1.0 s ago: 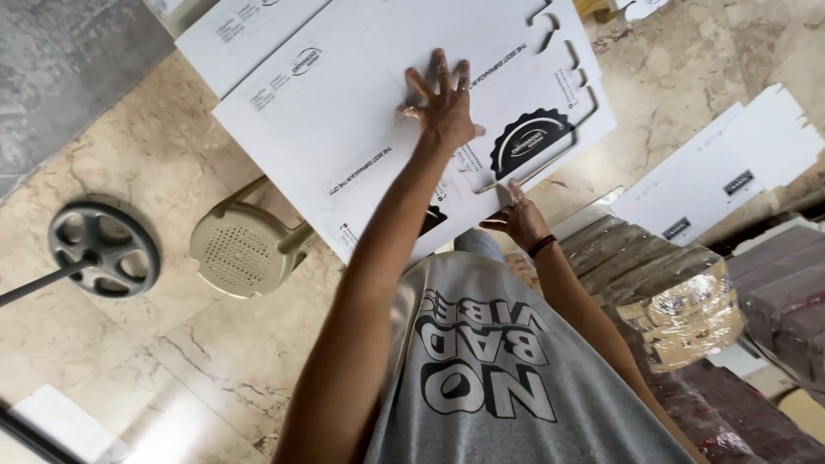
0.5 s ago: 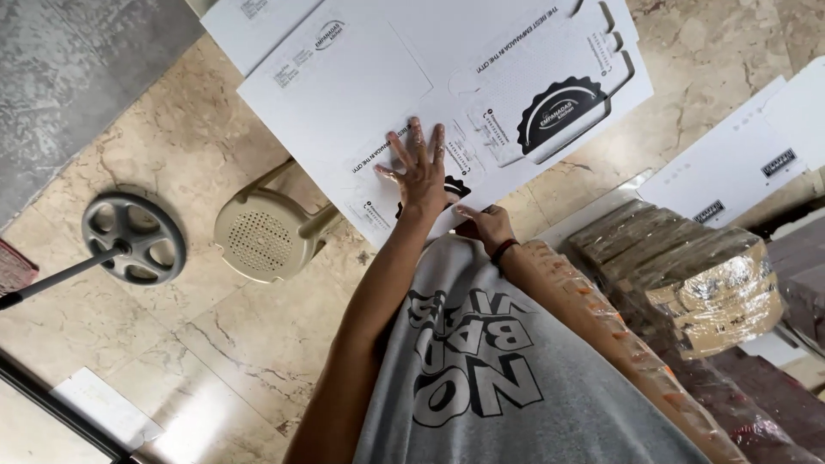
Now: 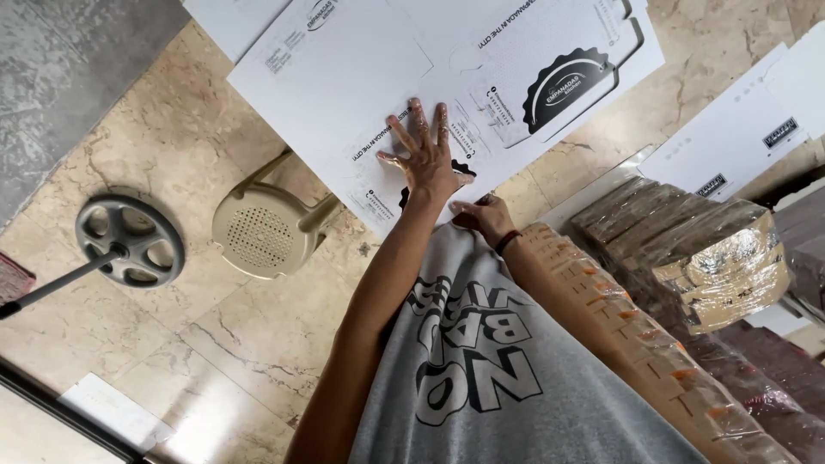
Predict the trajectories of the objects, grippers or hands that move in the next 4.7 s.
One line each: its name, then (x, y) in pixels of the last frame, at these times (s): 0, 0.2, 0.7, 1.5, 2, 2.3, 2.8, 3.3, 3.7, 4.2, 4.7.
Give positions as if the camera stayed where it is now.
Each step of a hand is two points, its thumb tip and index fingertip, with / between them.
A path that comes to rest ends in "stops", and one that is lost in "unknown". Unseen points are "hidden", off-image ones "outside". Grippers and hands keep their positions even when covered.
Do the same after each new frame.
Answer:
white printed die-cut cardboard sheets: (445, 71) (442, 79) (446, 86) (450, 78) (441, 88) (441, 87) (418, 56) (427, 42) (418, 54) (395, 63) (378, 61)
left hand: (450, 181)/(441, 107) (476, 176)/(438, 106) (471, 173)/(438, 103) (446, 160)/(420, 104) (424, 208)/(377, 150) (419, 205)/(378, 150) (363, 230)/(384, 230) (376, 196)/(392, 195) (328, 196)/(360, 199) (321, 185)/(353, 198) (254, 180)/(299, 211)
right hand: (457, 201)/(463, 202) (482, 181)/(485, 179) (484, 174)/(487, 180) (489, 166)/(497, 162) (399, 239)/(405, 260) (388, 253)/(392, 254) (408, 252)/(428, 267) (403, 190)/(401, 180) (339, 178)/(371, 187) (323, 177)/(359, 183) (335, 172)/(361, 178)

